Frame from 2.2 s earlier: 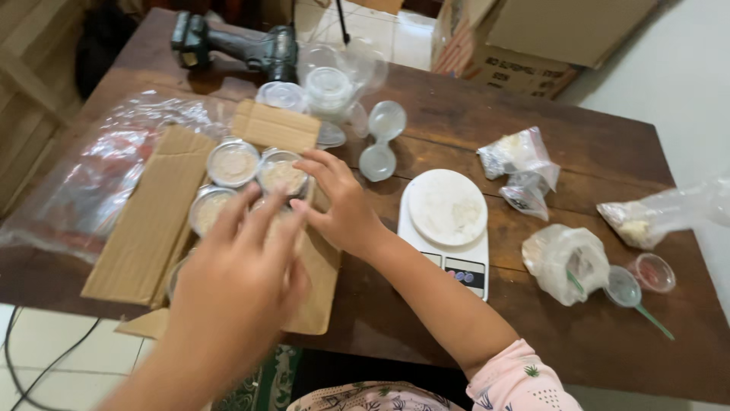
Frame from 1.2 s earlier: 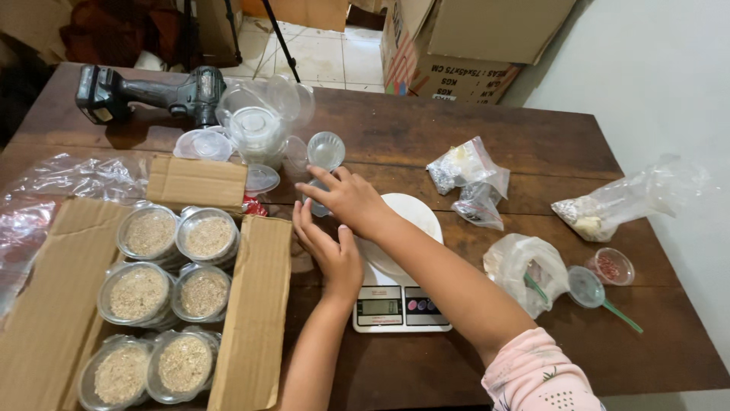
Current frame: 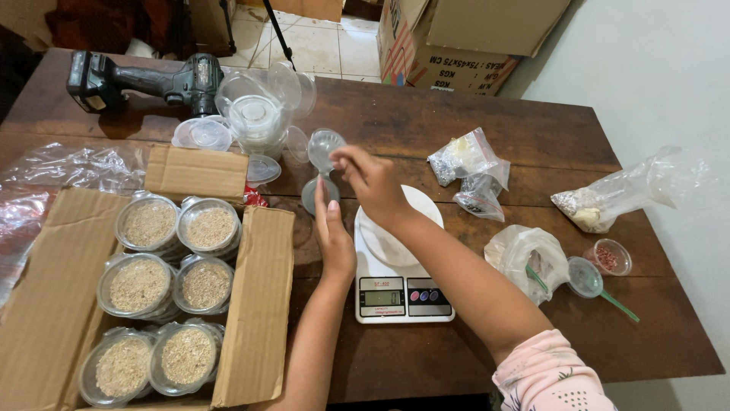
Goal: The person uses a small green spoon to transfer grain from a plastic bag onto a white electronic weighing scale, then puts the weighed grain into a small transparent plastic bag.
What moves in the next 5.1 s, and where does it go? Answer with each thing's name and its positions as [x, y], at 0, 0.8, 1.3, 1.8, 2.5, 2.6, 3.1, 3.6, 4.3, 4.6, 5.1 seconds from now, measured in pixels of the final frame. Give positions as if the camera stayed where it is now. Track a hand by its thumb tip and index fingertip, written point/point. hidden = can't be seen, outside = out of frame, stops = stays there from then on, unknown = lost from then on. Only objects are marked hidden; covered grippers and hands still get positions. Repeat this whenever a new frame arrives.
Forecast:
clear plastic cup with hinged lid: [327, 153] [370, 206] [422, 231] [424, 235] [426, 237] [426, 237] [429, 238] [417, 231] stops
small green spoon: [536, 277] [536, 277] [536, 277] [536, 277] [536, 277] [536, 277] [536, 277] [536, 277] [538, 270] [536, 272] [554, 268]
left hand: [332, 203]/[320, 179] [348, 205]/[363, 183] [424, 255]/[413, 208] [437, 254]/[405, 212] [439, 259]/[424, 214] [440, 260]/[425, 215] [436, 261]/[424, 220] [424, 247]/[412, 209] stops
right hand: [340, 160]/[330, 155] [447, 200]/[434, 197] [473, 212]/[480, 193] [449, 226]/[437, 210] [455, 220]/[450, 209] [454, 221]/[448, 214] [453, 220]/[453, 219] [641, 268]/[642, 260] [565, 291]/[585, 290] [544, 284]/[552, 281] [576, 285]/[574, 278]

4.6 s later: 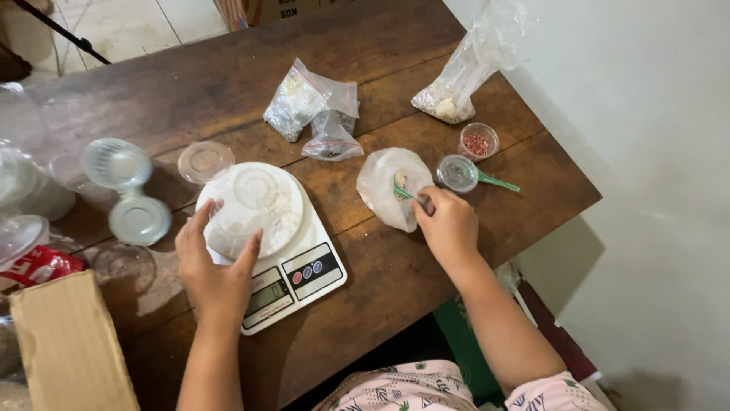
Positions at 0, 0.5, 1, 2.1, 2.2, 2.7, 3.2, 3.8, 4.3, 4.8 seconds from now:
small green spoon: [407, 193] [413, 186] [416, 183] [406, 207] [405, 208] [418, 193] [430, 199] [420, 199] [305, 186] [258, 196]
right hand: [414, 204]/[419, 198] [433, 196]/[427, 191] [420, 186]/[418, 190] [421, 214]/[421, 207] [419, 211]/[418, 205] [438, 194]/[435, 189] [469, 198]/[466, 193] [460, 198]/[455, 193] [344, 176]/[342, 173] [276, 201]/[264, 205]

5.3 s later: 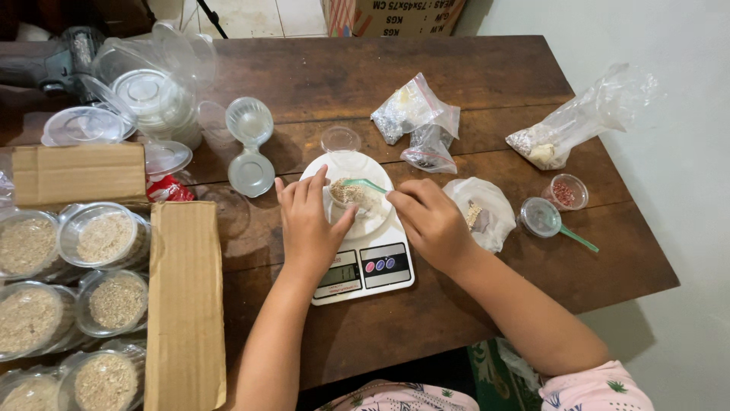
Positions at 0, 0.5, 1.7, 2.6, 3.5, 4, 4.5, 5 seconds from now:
small green spoon: [372, 186] [378, 183] [505, 219] [479, 222] [496, 229] [486, 244] [493, 240] [500, 236]
translucent white plastic bag of grain: [480, 212] [480, 212] [487, 211] [483, 212] [490, 216] [495, 220] stops
left hand: [353, 210]/[325, 167] [361, 211]/[321, 166] [460, 217]/[447, 197] [452, 209]/[442, 194] [475, 220]/[449, 198] [487, 227]/[461, 198] [498, 233]/[474, 194] [503, 235]/[472, 187]
right hand: [393, 199]/[387, 197] [409, 211]/[403, 207] [508, 220]/[505, 222] [486, 243]/[483, 242] [507, 250]/[506, 249] [492, 251]/[492, 248] [493, 246]/[494, 243] [508, 238]/[511, 238]

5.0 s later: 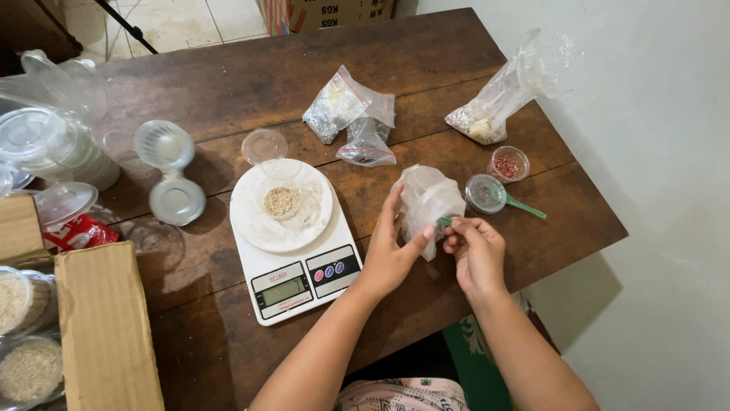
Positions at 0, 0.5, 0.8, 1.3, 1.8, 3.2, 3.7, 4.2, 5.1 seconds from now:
small green spoon: [445, 221] [445, 209] [448, 214] [448, 211] [450, 213] [318, 180] [301, 191] [296, 186] [270, 195]
left hand: [434, 225]/[401, 180] [415, 213]/[392, 183] [418, 214]/[389, 183] [415, 215]/[391, 184] [416, 216]/[391, 184] [265, 237]/[237, 186] [271, 237]/[238, 187] [277, 232]/[241, 186] [283, 224]/[246, 185]
right hand: [453, 222]/[455, 222] [466, 213]/[467, 211] [470, 218]/[470, 215] [468, 215]/[468, 213] [472, 216]/[473, 214] [358, 177]/[362, 174] [325, 191]/[326, 186] [322, 197]/[321, 197] [294, 208]/[283, 206]

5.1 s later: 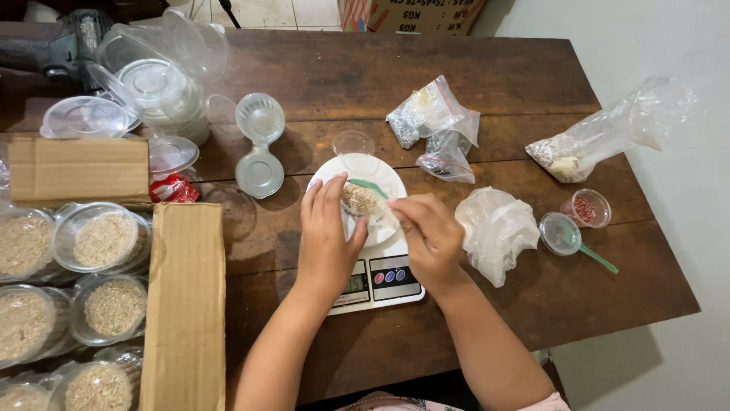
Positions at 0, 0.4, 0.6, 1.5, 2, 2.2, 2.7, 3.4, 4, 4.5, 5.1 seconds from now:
small green spoon: [376, 190] [373, 195] [379, 192] [386, 190] [513, 269] [581, 279] [526, 240] [508, 243] [514, 251] [519, 257] [520, 252]
left hand: [362, 219]/[343, 174] [363, 219]/[344, 176] [361, 217]/[347, 177] [370, 229]/[347, 177] [381, 243]/[382, 215] [444, 260]/[458, 225] [513, 274]/[489, 222] [503, 261]/[471, 219] [502, 270]/[477, 230] [505, 268]/[486, 238] [534, 288]/[510, 223]
right hand: [397, 208]/[387, 203] [393, 206]/[382, 206] [400, 207]/[389, 206] [398, 208]/[392, 203] [556, 309]/[553, 301] [625, 311]/[618, 301] [530, 252]/[527, 246] [516, 261]/[513, 256] [533, 260]/[529, 256] [526, 271]/[524, 264] [505, 266]/[508, 260]

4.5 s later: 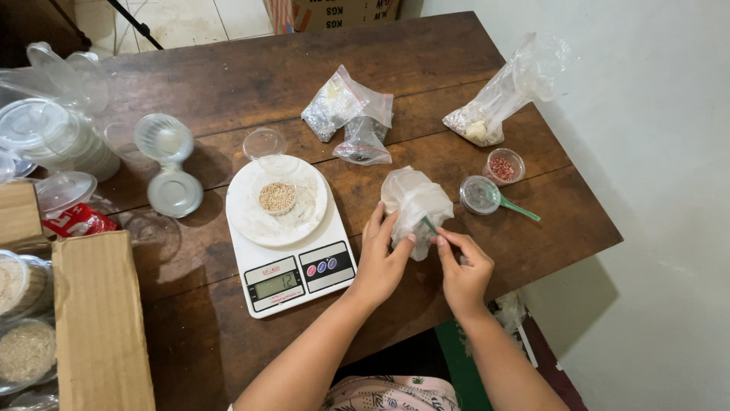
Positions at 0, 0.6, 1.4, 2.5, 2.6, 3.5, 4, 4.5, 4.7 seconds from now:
small green spoon: [430, 225] [435, 220] [441, 214] [437, 215] [438, 213] [504, 248] [378, 205] [302, 178] [302, 184]
left hand: [413, 237]/[399, 213] [439, 250]/[414, 194] [422, 223]/[394, 187] [424, 229]/[395, 193] [423, 228]/[394, 192] [355, 248]/[336, 193] [224, 204]/[210, 175] [228, 200]/[229, 175] [254, 211]/[233, 174]
right hand: [439, 236]/[435, 230] [434, 236]/[436, 229] [460, 219]/[456, 214] [452, 218]/[448, 212] [456, 216]/[452, 212] [545, 259]/[538, 251] [425, 209]/[417, 203] [332, 173]/[328, 169] [330, 180]/[327, 175]

